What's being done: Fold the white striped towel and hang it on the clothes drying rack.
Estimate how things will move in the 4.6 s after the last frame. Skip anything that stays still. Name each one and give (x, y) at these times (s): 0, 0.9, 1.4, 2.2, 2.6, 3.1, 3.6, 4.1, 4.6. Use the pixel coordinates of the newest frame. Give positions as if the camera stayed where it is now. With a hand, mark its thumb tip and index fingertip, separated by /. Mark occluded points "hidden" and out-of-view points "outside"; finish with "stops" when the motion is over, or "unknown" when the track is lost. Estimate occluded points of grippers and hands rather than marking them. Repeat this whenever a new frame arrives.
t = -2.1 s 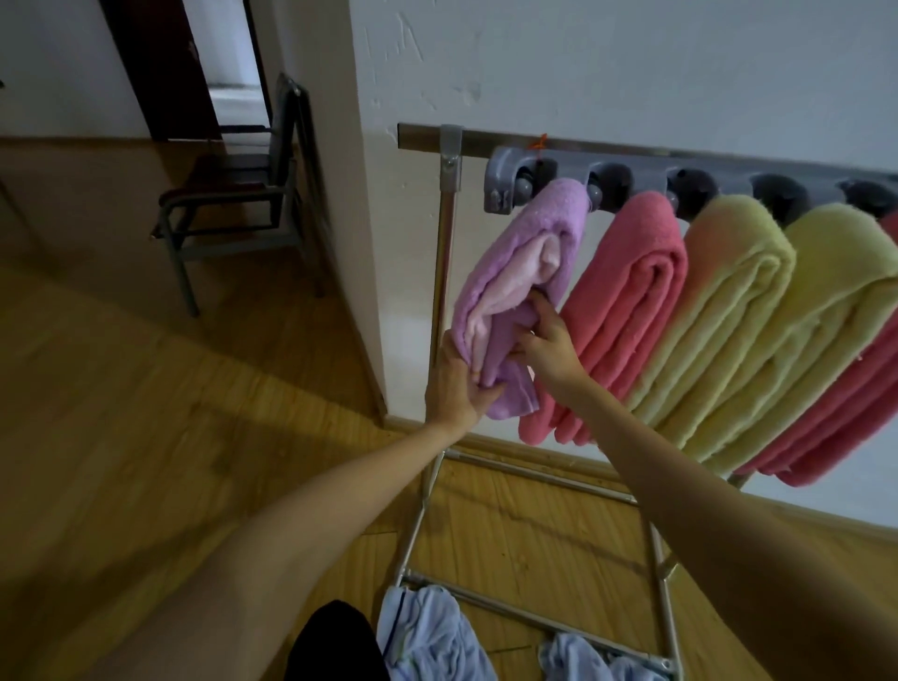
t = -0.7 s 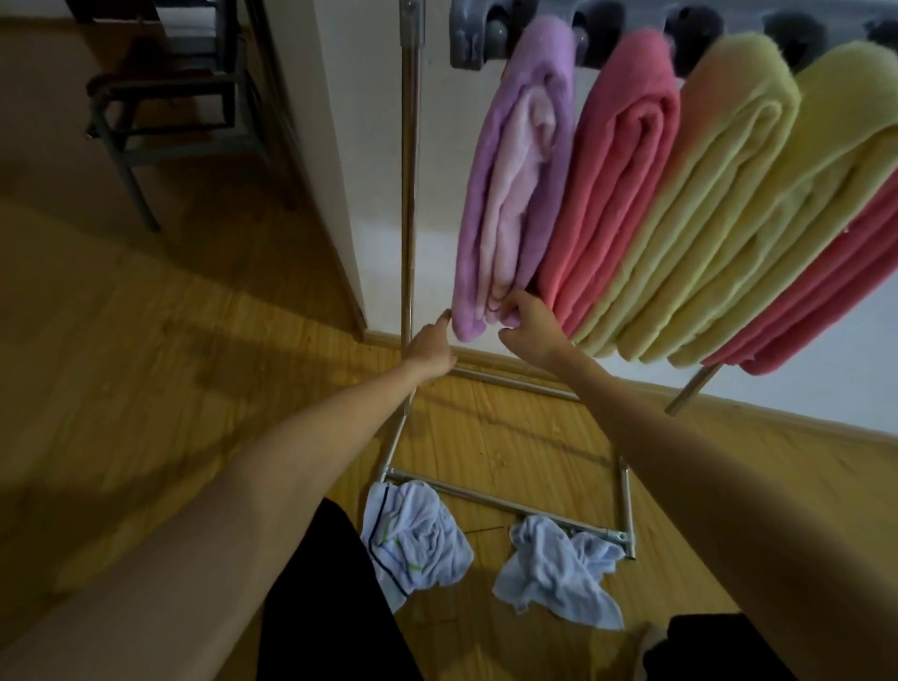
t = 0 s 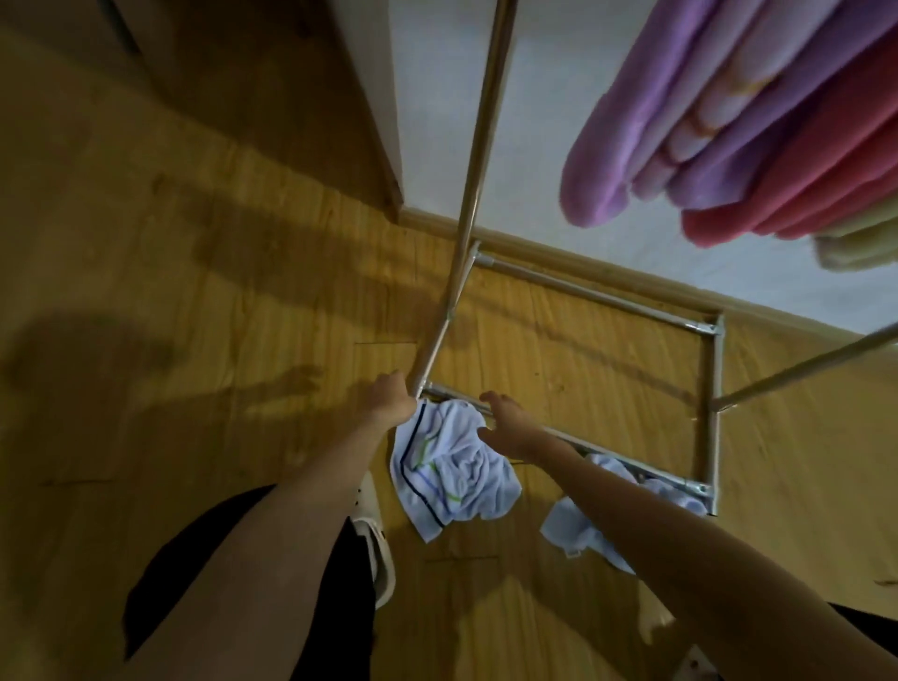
white striped towel: (452, 466) (451, 466) (454, 462) (497, 467) (601, 504) (739, 640) hidden hidden hidden
left hand: (416, 397)/(400, 378) (416, 420)/(404, 420) (418, 406)/(420, 405) (513, 379)/(511, 382) (578, 463)/(526, 464) (622, 343)/(625, 425) outside unknown
right hand: (475, 427)/(484, 393) (445, 417)/(443, 397) (454, 405)/(445, 379) (542, 382)/(558, 402) (690, 344)/(692, 377) outside unknown

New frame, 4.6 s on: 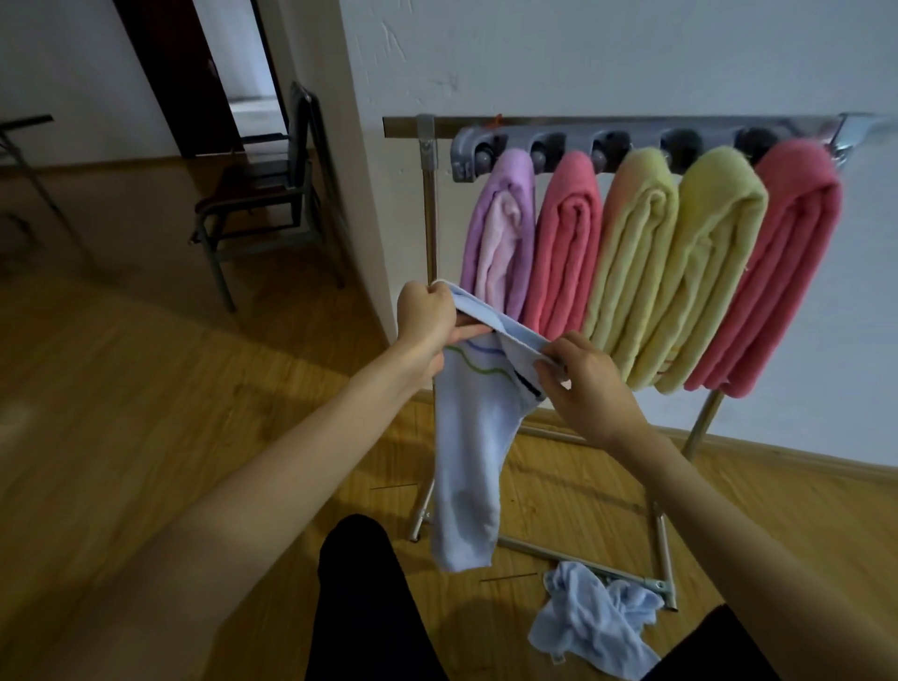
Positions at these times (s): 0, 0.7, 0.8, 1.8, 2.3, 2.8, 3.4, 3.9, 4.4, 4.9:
white striped towel: (474, 414) (491, 436) (493, 431) (514, 416) (534, 424) (497, 433) (501, 430) (511, 419) (528, 443) (507, 419)
left hand: (442, 290)/(454, 293) (434, 278)/(414, 298) (432, 271)/(420, 283) (464, 291)/(528, 280) (476, 305)/(512, 272) (487, 299)/(514, 294) (487, 283)/(509, 288) (484, 280)/(494, 249) (506, 272)/(494, 261) (516, 265)/(495, 227)
right hand: (542, 362)/(547, 368) (561, 302)/(570, 309) (565, 291)/(570, 297) (583, 248)/(578, 250) (564, 261)/(563, 264) (525, 294)/(522, 281) (503, 310)/(510, 284) (543, 295)/(530, 270) (567, 275)/(556, 259) (549, 262)/(555, 271)

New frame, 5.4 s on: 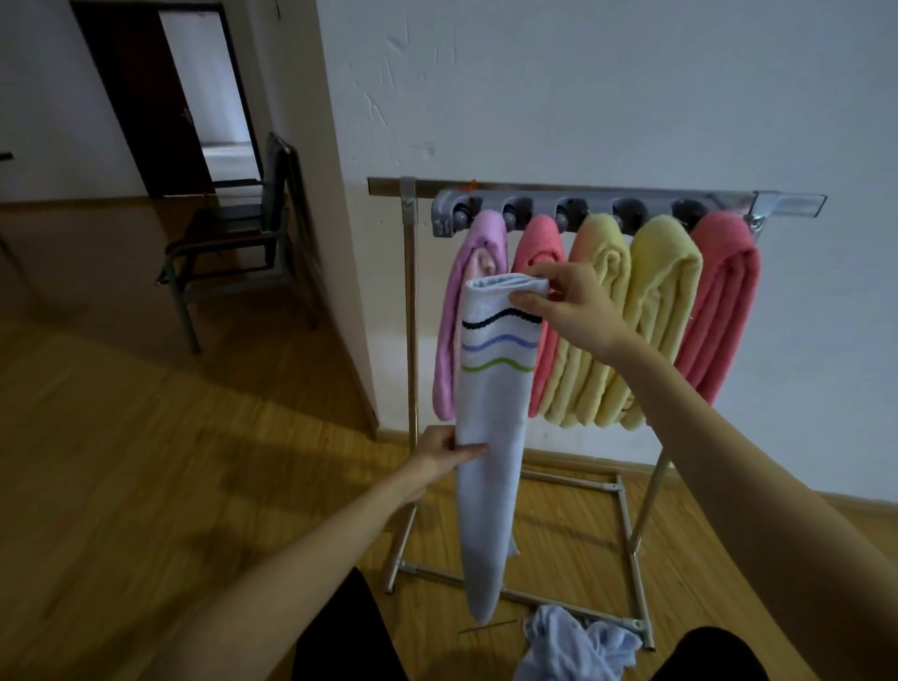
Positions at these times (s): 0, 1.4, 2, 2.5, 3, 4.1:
white striped towel: (492, 438) (459, 434) (477, 388) (463, 367) (433, 314) (426, 285)
left hand: (492, 450)/(484, 440) (497, 353)/(481, 370) (446, 371)/(458, 360) (412, 342)/(437, 348) (367, 257)/(373, 224) (411, 213)/(409, 185)
right hand: (514, 294)/(510, 293) (480, 390)/(471, 368) (517, 365)/(506, 366) (509, 350)/(477, 356) (444, 264)/(415, 234) (455, 238)/(464, 195)

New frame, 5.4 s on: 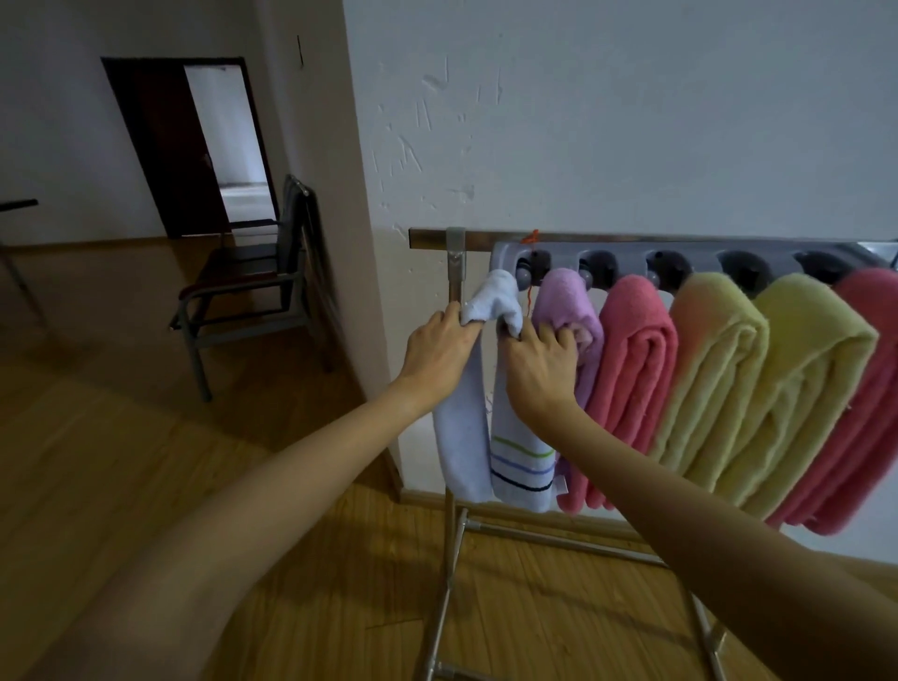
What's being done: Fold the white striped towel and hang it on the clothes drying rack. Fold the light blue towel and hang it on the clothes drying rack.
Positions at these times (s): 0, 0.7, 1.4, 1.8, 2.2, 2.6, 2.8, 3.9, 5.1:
white striped towel: (491, 393) (488, 382) (466, 365) (481, 370) (494, 356) stops
light blue towel: outside outside outside outside outside outside outside outside (668, 662)
left hand: (461, 341)/(474, 311) (472, 416)/(451, 380) (424, 422)/(422, 430) (452, 450)/(451, 460) (461, 521)/(465, 493) (530, 642)/(524, 593) outside/(571, 644) outside (651, 550)/(652, 557)
right hand: (525, 376)/(515, 349) (500, 389)/(526, 341) (457, 397)/(465, 408) (477, 416)/(475, 428) (504, 493)/(506, 498) (620, 663)/(629, 643) outside outside (673, 574)/(642, 560)

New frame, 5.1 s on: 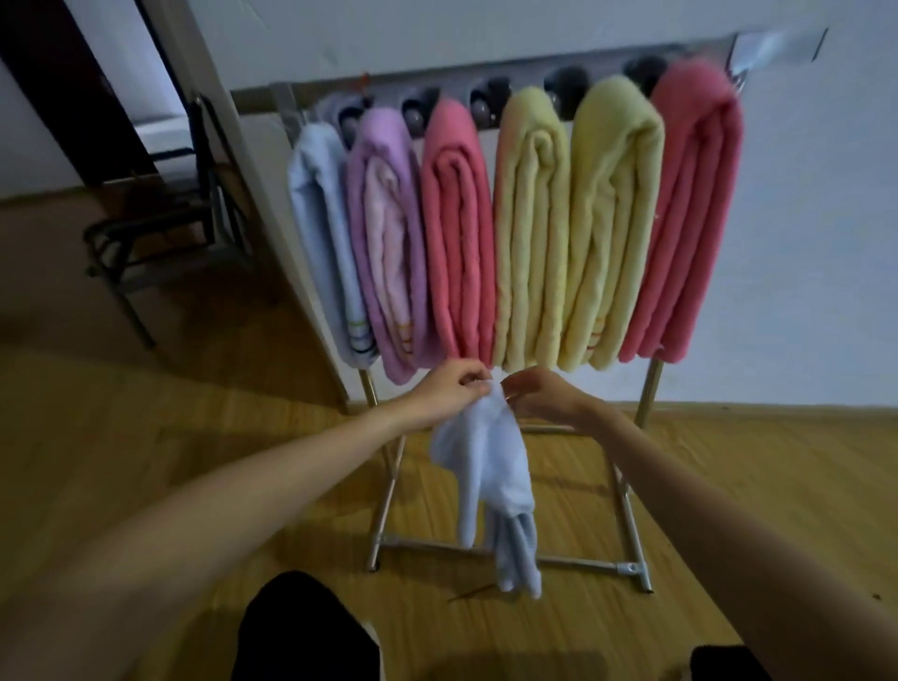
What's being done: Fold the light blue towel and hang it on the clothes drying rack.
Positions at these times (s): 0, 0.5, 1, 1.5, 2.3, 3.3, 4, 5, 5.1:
light blue towel: (491, 470) (386, 407) (403, 337) (424, 336) (363, 423) (382, 437) (340, 392) (339, 397) (343, 402)
left hand: (494, 386)/(494, 392) (407, 240)/(408, 250) (372, 195)/(385, 192) (390, 237)/(402, 228) (379, 194)/(381, 226) (345, 282)/(335, 302) (290, 229)/(312, 224) (264, 196)/(269, 194) (265, 209)/(270, 209)
right hand: (523, 408)/(500, 402) (398, 389)/(442, 377) (425, 164)/(421, 205) (440, 133)/(416, 167) (392, 255)/(419, 240) (451, 234)/(446, 251) (448, 307)/(436, 306) (433, 278)/(447, 284) (439, 280)/(448, 281)

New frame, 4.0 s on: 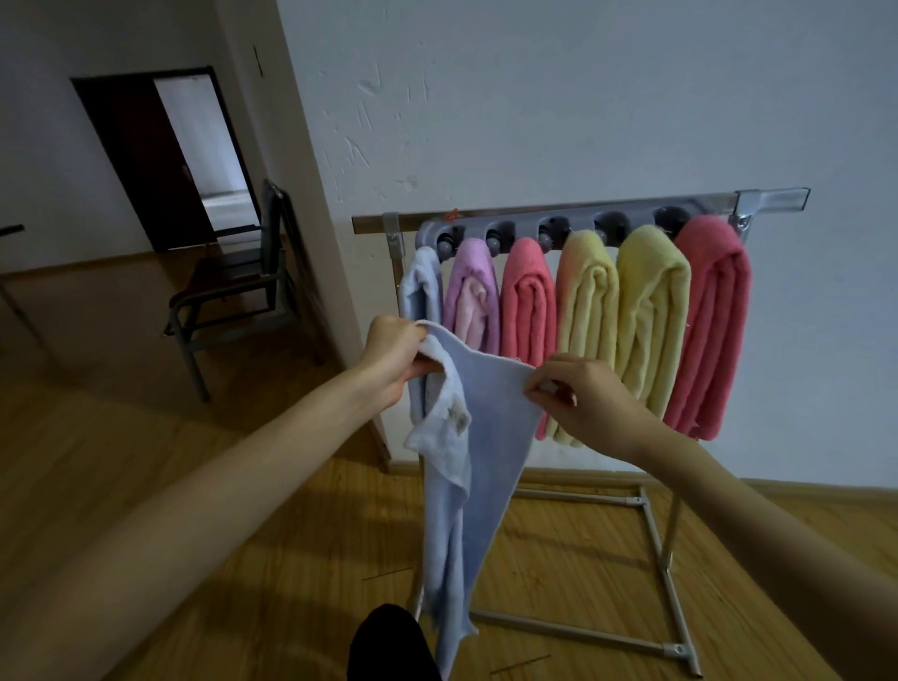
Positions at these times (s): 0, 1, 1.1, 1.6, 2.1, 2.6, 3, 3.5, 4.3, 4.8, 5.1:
light blue towel: (466, 456) (469, 460) (470, 463) (494, 487) (505, 503) (507, 508) (496, 513) (481, 512) (483, 527) (487, 513) (501, 500)
left hand: (423, 335)/(434, 330) (411, 314)/(414, 312) (410, 323)/(411, 322) (412, 347)/(421, 341) (433, 369)/(484, 350) (436, 390)/(484, 364) (438, 406)/(475, 359) (456, 400)/(481, 354) (448, 371)/(461, 372) (457, 362)/(461, 342) (484, 339)/(482, 333)
right hand: (537, 395)/(530, 395) (526, 374)/(536, 378) (530, 375)/(535, 376) (546, 346)/(545, 349) (564, 344)/(548, 336) (541, 351)/(531, 338) (506, 391)/(508, 375) (471, 398)/(471, 389) (479, 392)/(474, 366) (502, 365)/(484, 349) (506, 366)/(502, 341)

